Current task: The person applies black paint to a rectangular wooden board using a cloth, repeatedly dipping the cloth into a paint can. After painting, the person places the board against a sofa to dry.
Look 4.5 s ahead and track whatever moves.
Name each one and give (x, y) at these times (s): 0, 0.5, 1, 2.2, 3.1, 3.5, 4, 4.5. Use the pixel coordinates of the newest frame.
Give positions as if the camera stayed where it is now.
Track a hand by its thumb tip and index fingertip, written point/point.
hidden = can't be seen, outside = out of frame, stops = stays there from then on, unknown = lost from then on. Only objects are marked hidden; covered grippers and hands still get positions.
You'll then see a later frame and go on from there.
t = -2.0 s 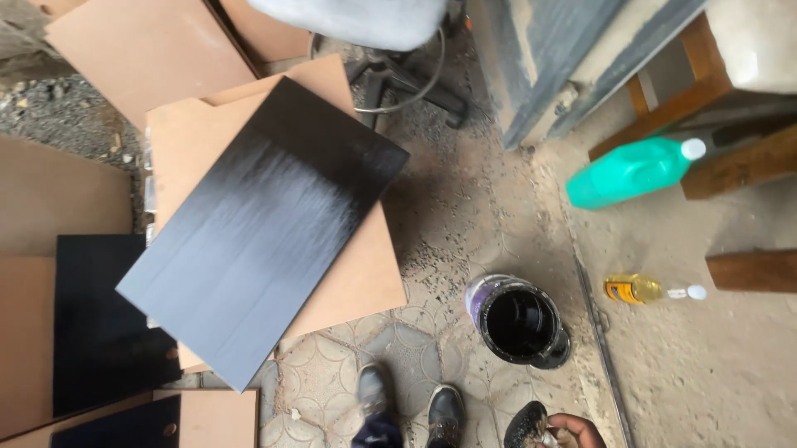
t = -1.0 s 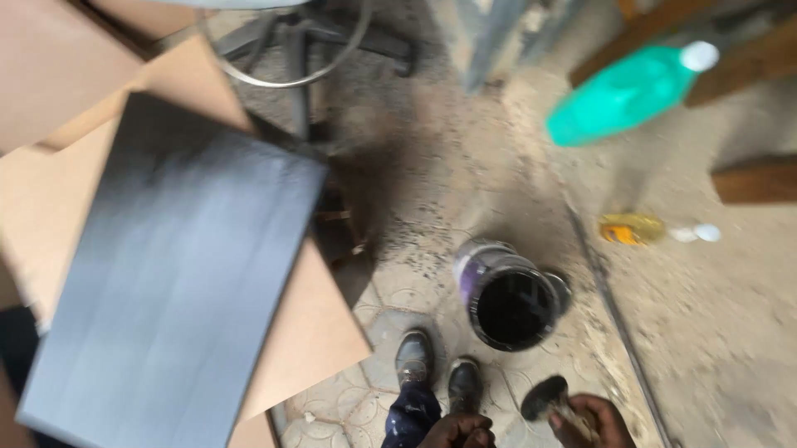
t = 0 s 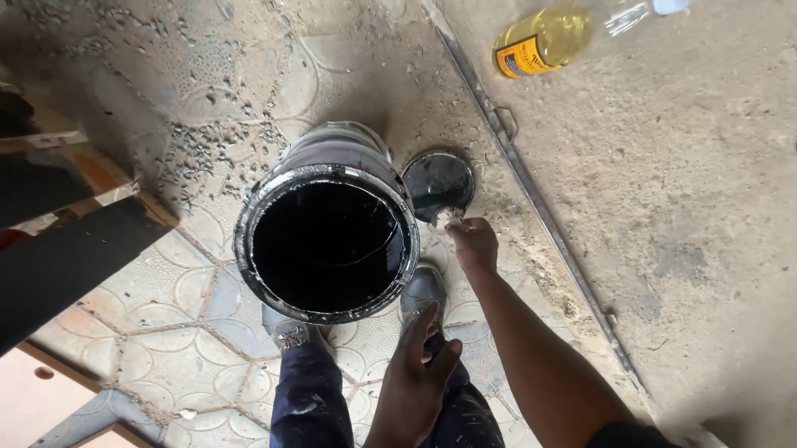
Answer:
paint-stained cloth: (446, 218) (428, 264) hidden hidden hidden hidden hidden hidden
left hand: (457, 345)/(433, 305) outside/(397, 447) unknown
right hand: (448, 225)/(459, 226) (479, 315)/(485, 288) unknown

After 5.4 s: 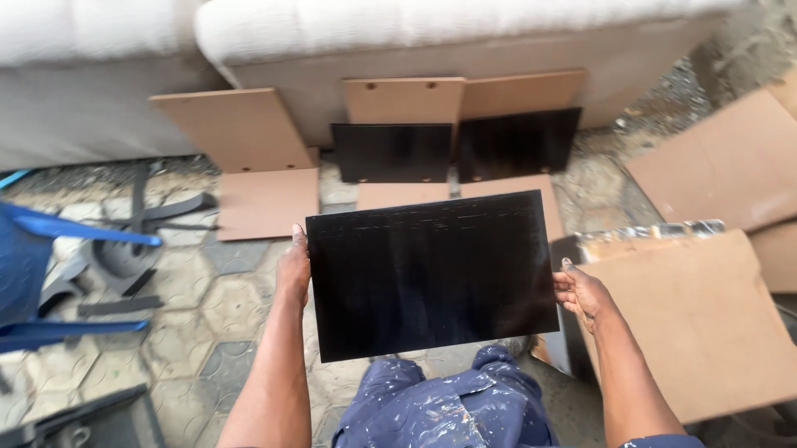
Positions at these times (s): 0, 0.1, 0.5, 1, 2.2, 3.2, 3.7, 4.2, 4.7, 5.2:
black painted rectangular board: (432, 274) (394, 275) (308, 260) (244, 193) (241, 168) (252, 167) stops
left hand: (297, 226)/(310, 246) (246, 238)/(264, 258) (142, 246)/(177, 275) (92, 185)/(135, 198) (151, 162)/(166, 163) (162, 153)/(183, 152) (164, 155)/(185, 155) stops
right hand: (565, 264)/(550, 278) (527, 253)/(516, 267) (438, 210)/(438, 226) (367, 163)/(369, 174) (323, 178)/(326, 176) (332, 180)/(336, 177) (331, 177)/(333, 175) stops

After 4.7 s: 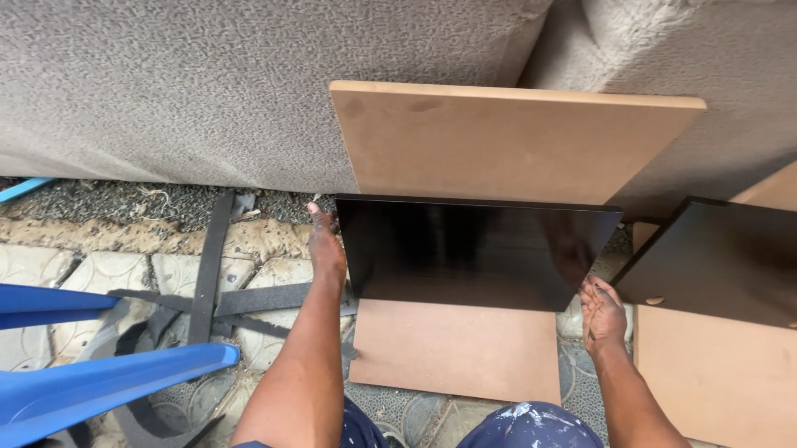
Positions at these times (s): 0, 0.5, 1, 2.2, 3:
left hand: (310, 205)/(335, 212) (301, 212)/(328, 219) (413, 330)/(401, 345) unknown
right hand: (594, 282)/(592, 274) (602, 286)/(607, 276) (663, 362)/(661, 344) unknown

